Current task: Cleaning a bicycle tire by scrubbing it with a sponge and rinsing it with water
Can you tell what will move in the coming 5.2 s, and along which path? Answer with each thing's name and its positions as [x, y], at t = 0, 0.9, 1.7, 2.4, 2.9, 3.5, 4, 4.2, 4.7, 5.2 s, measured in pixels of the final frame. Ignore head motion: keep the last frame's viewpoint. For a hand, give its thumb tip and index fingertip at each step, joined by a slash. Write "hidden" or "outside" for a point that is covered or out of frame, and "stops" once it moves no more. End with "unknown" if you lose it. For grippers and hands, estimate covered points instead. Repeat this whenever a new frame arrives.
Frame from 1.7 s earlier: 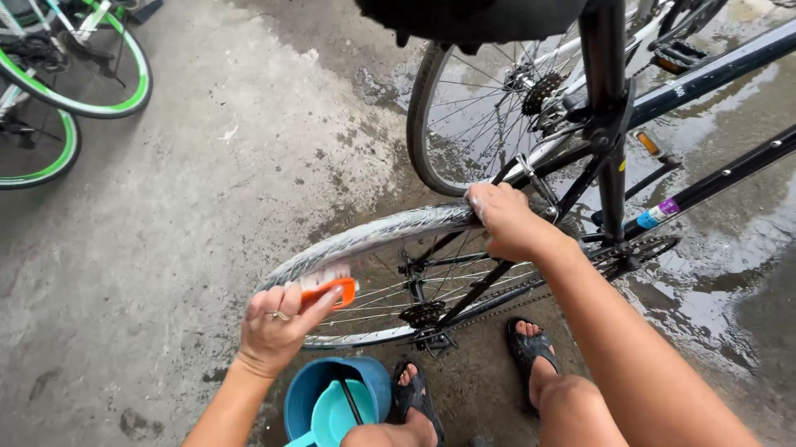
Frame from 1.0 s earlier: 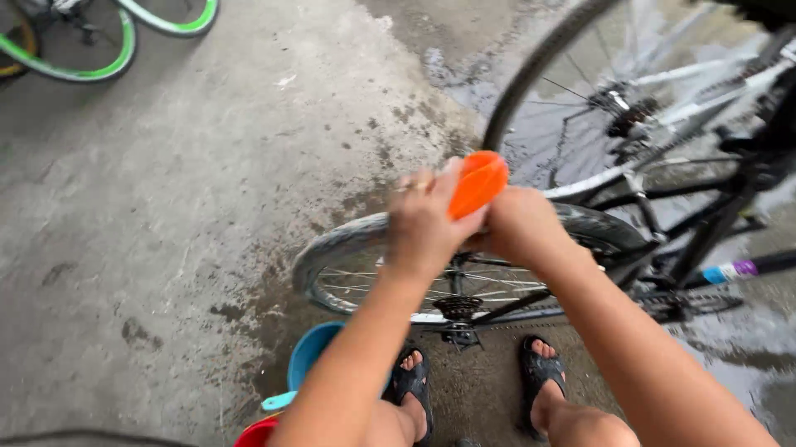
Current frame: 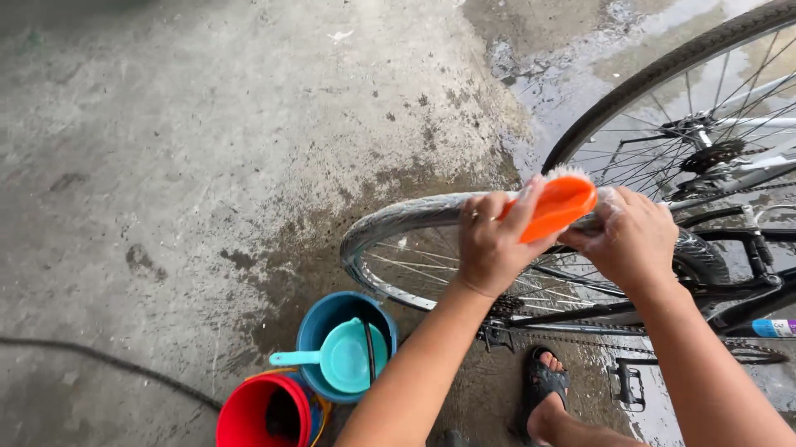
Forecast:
orange scrub brush: [553, 206] [577, 268] [381, 235] [464, 179] [476, 186] [659, 216] [665, 265] [533, 258] [461, 206] [443, 242]
black bicycle: [622, 292] [764, 280] [728, 291] [738, 290] [740, 292] [715, 293] [720, 296] [719, 302] [705, 295] [679, 285]
left hand: [546, 237]/[526, 195] [540, 281]/[566, 244] [406, 263]/[377, 223] [476, 203]/[470, 186] [518, 192]/[493, 193] [645, 246]/[637, 197] [623, 253]/[643, 257] [532, 250]/[546, 247] [476, 236]/[470, 185] [461, 262]/[447, 226]
right hand: [560, 237]/[591, 215] outside [620, 262]/[652, 192] [593, 246]/[656, 174] [587, 247]/[681, 164] [626, 260]/[652, 226] [646, 258]/[656, 227] [654, 265]/[653, 224] [644, 263]/[658, 230] [623, 248]/[640, 216]

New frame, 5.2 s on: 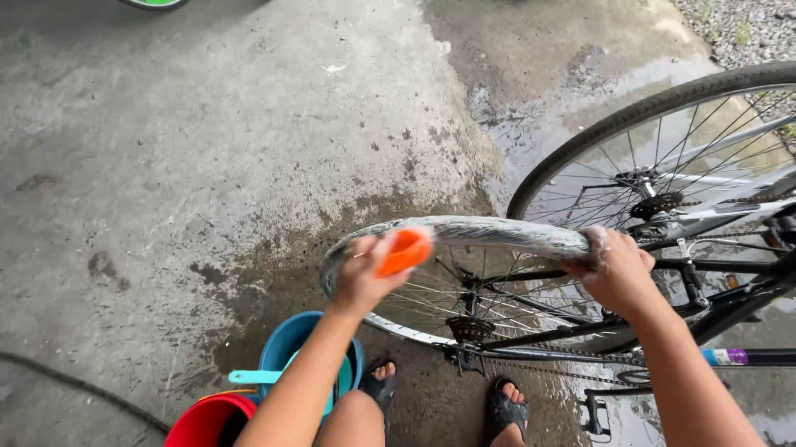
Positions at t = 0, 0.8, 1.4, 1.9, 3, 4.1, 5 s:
orange scrub brush: [403, 251] [445, 200] [520, 211] [548, 220] [505, 223] [456, 258] [402, 196]
black bicycle: [609, 304] [625, 302] [646, 314] [654, 314] [615, 317] [642, 310] [655, 307]
left hand: [419, 271]/[406, 235] [466, 214]/[451, 208] [542, 226]/[516, 217] [536, 254]/[519, 216] [500, 241]/[479, 201] [459, 258]/[452, 251] [429, 214]/[408, 214]
right hand: [563, 268]/[580, 241] [549, 263]/[592, 228] [544, 265]/[617, 215] [556, 268]/[624, 216] [561, 263]/[627, 219] [566, 265]/[606, 226] [550, 261]/[638, 219]

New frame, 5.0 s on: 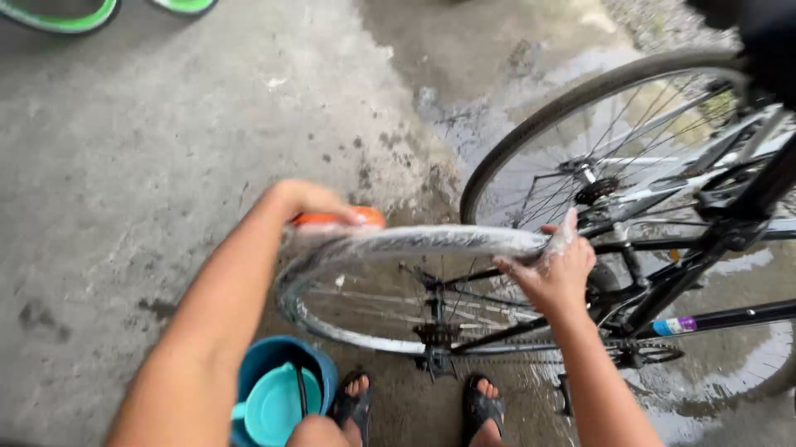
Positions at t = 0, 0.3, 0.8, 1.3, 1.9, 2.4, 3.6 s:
orange scrub brush: [338, 221] [413, 215] [424, 239] [399, 256] [387, 266] [509, 280] [320, 284]
black bicycle: [591, 304] [570, 307] [539, 314] [532, 312] [598, 306] [636, 288] [599, 299]
left hand: [366, 237]/[349, 238] [421, 232]/[405, 229] [423, 261]/[387, 227] [402, 273]/[362, 248] [394, 280]/[371, 253] [491, 306]/[495, 268] [320, 307]/[312, 279]
right hand: [493, 270]/[568, 219] [494, 270]/[553, 224] [505, 268]/[568, 219] [507, 264]/[555, 221] [528, 265]/[557, 226] [682, 261]/[657, 257] [535, 232]/[567, 219]

